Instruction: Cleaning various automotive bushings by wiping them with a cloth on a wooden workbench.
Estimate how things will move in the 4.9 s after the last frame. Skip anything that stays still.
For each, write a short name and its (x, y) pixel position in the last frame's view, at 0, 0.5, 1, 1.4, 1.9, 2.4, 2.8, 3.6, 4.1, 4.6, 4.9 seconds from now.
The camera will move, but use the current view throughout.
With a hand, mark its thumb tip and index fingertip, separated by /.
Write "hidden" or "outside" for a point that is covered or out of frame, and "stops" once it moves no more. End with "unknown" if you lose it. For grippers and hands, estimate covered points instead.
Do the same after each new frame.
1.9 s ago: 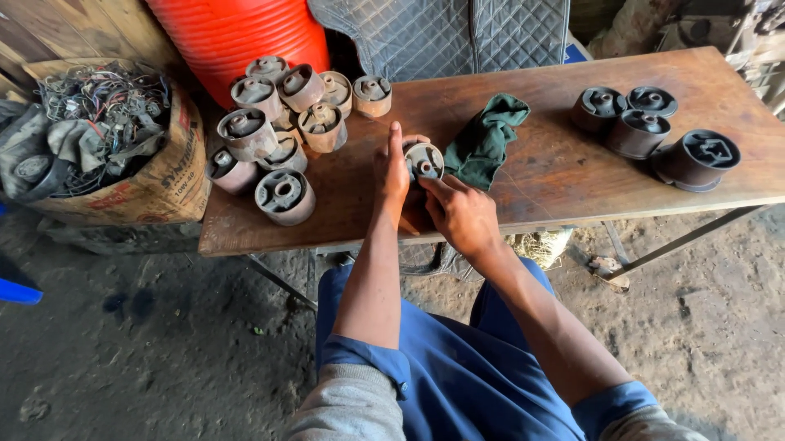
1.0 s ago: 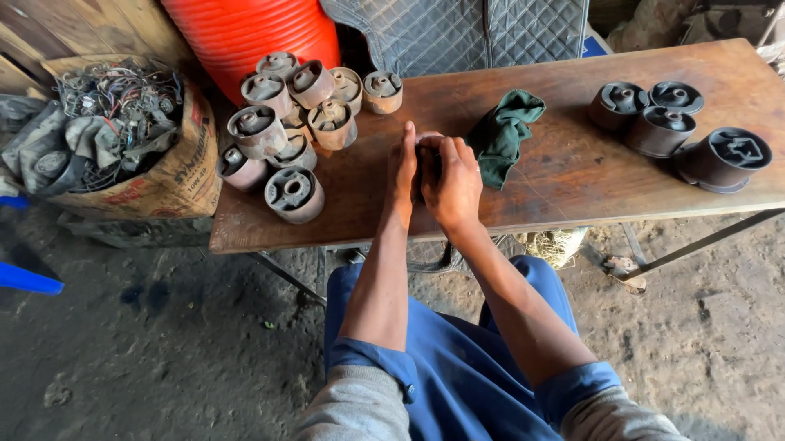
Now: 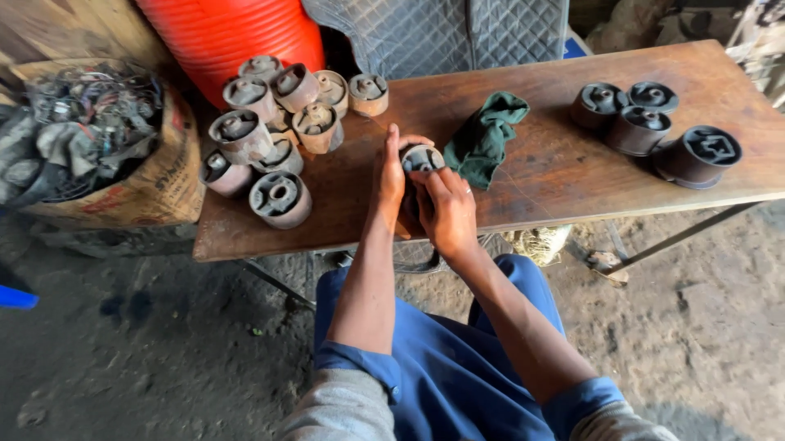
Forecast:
left hand: (393, 126)/(432, 143) (402, 124)/(433, 142) (393, 127)/(433, 147) (404, 124)/(435, 139) (403, 130)/(433, 143) (403, 129)/(431, 145) (402, 129)/(433, 145) (408, 129)/(435, 144) (397, 128)/(431, 144) (417, 123)/(414, 133) (413, 124)/(413, 145)
right hand: (419, 185)/(413, 180) (411, 161)/(410, 157) (426, 208)/(421, 200) (420, 175)/(427, 153) (419, 167)/(432, 169) (422, 170)/(430, 163) (427, 179)/(421, 169) (426, 161)/(437, 169) (417, 184)/(423, 172) (417, 159)/(432, 163) (415, 169)/(434, 155)

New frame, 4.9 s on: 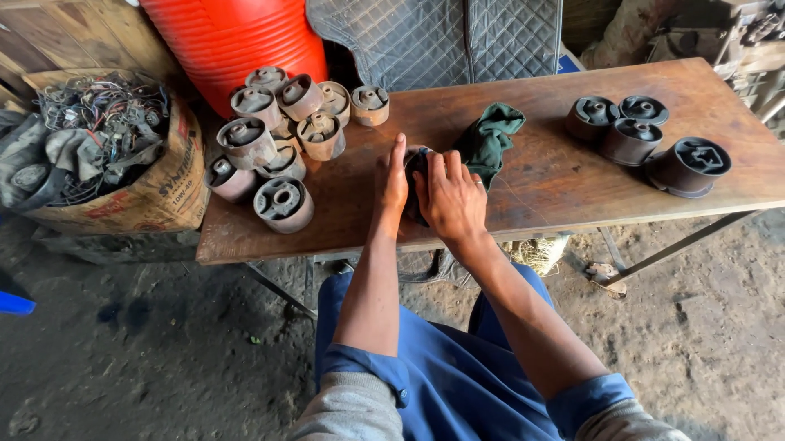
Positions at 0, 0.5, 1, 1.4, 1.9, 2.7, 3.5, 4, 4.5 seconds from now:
dark blue cloth: (416, 198) (429, 205) (422, 202) (419, 197) (437, 212) (496, 193) (493, 202) (498, 189) (490, 197)
left hand: (414, 132)/(414, 153) (408, 134)/(432, 147) (412, 135)/(423, 149) (408, 138)/(434, 150) (405, 138)/(434, 153) (413, 131)/(435, 146) (419, 123)/(425, 145) (409, 131)/(431, 147) (401, 131)/(434, 148)
right hand: (415, 175)/(433, 162) (426, 176)/(429, 167) (416, 179)/(433, 171) (421, 176)/(434, 174) (444, 179)/(450, 191) (428, 175)/(419, 166) (433, 173)/(423, 165) (433, 168)/(423, 163) (440, 205)/(440, 189)

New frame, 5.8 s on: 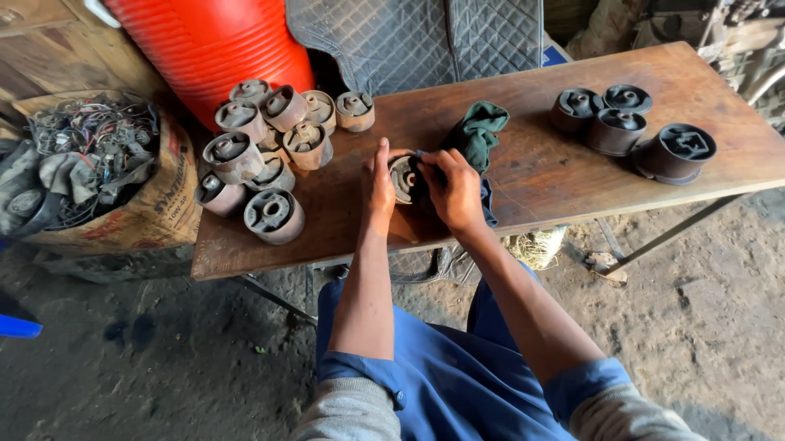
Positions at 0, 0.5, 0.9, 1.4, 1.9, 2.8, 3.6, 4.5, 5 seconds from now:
rusty metal and rubber bushing: (407, 179) (410, 184) (426, 194) (407, 183) (410, 181) (405, 172) stops
dark blue cloth: (486, 202) (492, 210) (486, 212) (488, 215) (486, 208) (425, 196) (418, 193) (481, 199) (419, 193)
left hand: (384, 138)/(415, 152) (384, 126)/(388, 149) (405, 129)/(397, 150) (399, 145)/(403, 157) (399, 127)/(423, 159) (404, 117)/(405, 150) (408, 117)/(411, 153) (401, 116)/(416, 152) (403, 116)/(400, 150)
right hand: (423, 166)/(423, 161) (429, 197)/(430, 187) (408, 214)/(430, 181) (425, 183)/(423, 170) (433, 188)/(438, 178) (420, 171)/(414, 166) (410, 166)/(407, 165) (419, 175)/(411, 167) (417, 169)/(406, 169)

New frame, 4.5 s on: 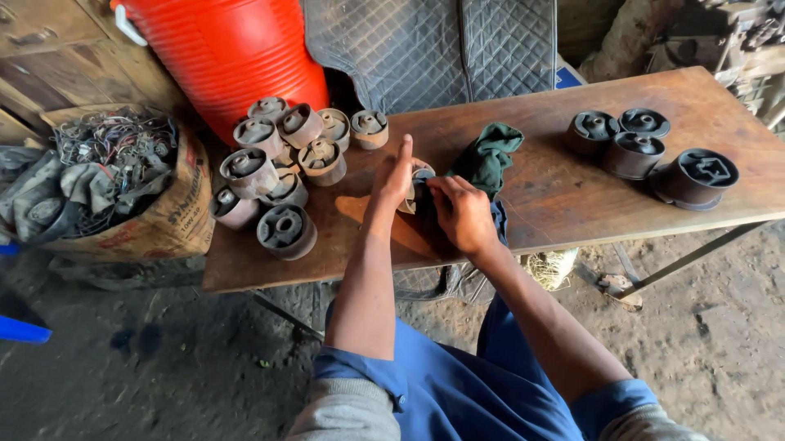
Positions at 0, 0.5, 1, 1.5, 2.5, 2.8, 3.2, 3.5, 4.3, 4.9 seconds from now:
dark blue cloth: (495, 217) (433, 209) (446, 201) (437, 212) (483, 220) (434, 200) (441, 219) (436, 206) (491, 238) (432, 216)
left hand: (418, 132)/(431, 168) (419, 133)/(415, 166) (412, 135)/(435, 169) (413, 132)/(426, 167) (405, 133)/(405, 159) (400, 131)/(408, 163) (398, 136)/(428, 165) (397, 131)/(408, 161) (403, 135)/(430, 165) (408, 128)/(399, 166)
right hand: (433, 191)/(425, 183) (432, 185)/(420, 185) (455, 179)/(448, 172) (439, 189)/(428, 180) (416, 184)/(405, 170) (436, 177)/(423, 168) (441, 202)/(435, 198) (441, 186)/(437, 176) (429, 210)/(430, 202) (436, 197)/(440, 197)

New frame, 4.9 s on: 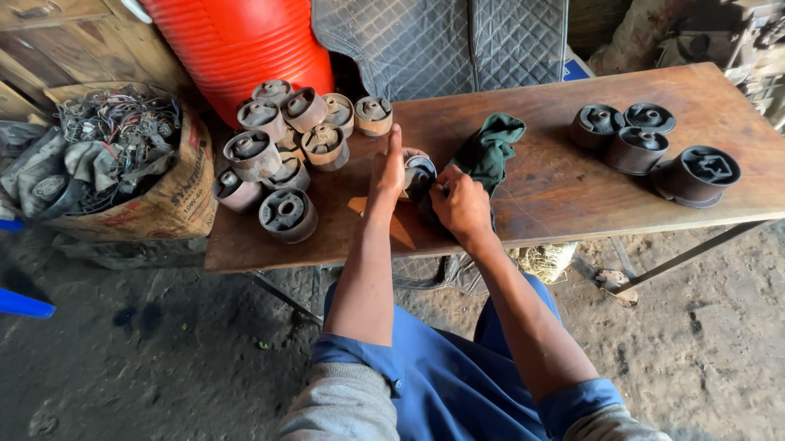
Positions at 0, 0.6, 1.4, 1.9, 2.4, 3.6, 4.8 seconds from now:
dark blue cloth: (430, 206) (430, 199) (434, 198) (432, 208) (441, 215) (425, 197) (487, 235)
left hand: (410, 115)/(399, 154) (411, 119)/(404, 155) (409, 118)/(410, 152) (422, 115)/(419, 155) (425, 115)/(419, 151) (418, 120)/(411, 149) (411, 117)/(405, 149)
right hand: (435, 187)/(439, 186) (435, 177)/(440, 176) (427, 169)/(427, 164) (420, 182)/(419, 179) (436, 167)/(440, 165) (416, 176)/(417, 166) (418, 192)/(415, 183)

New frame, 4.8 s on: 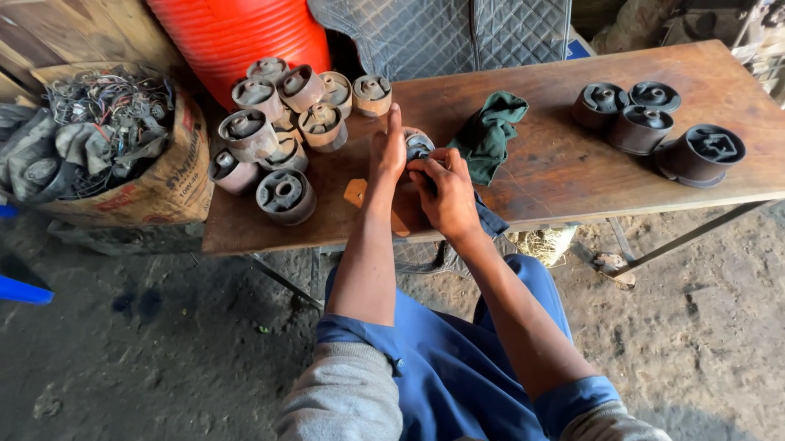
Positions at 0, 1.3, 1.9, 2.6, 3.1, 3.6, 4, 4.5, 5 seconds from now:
dark blue cloth: (486, 218) (484, 215) (476, 212) (477, 216) (479, 221) (477, 211) (428, 190) (427, 175) (427, 194)
left hand: (409, 96)/(402, 130) (384, 108)/(423, 132) (393, 117)/(423, 134) (410, 109)/(433, 134) (407, 106)/(433, 132) (418, 106)/(438, 133) (408, 105)/(435, 130) stops
right hand: (417, 175)/(413, 166) (415, 165)/(417, 156) (409, 159)/(407, 148) (419, 147)/(423, 143) (417, 164)/(415, 157) (423, 145)/(427, 140) (420, 161)/(418, 155) (420, 152)/(421, 146) (425, 168)/(418, 163)

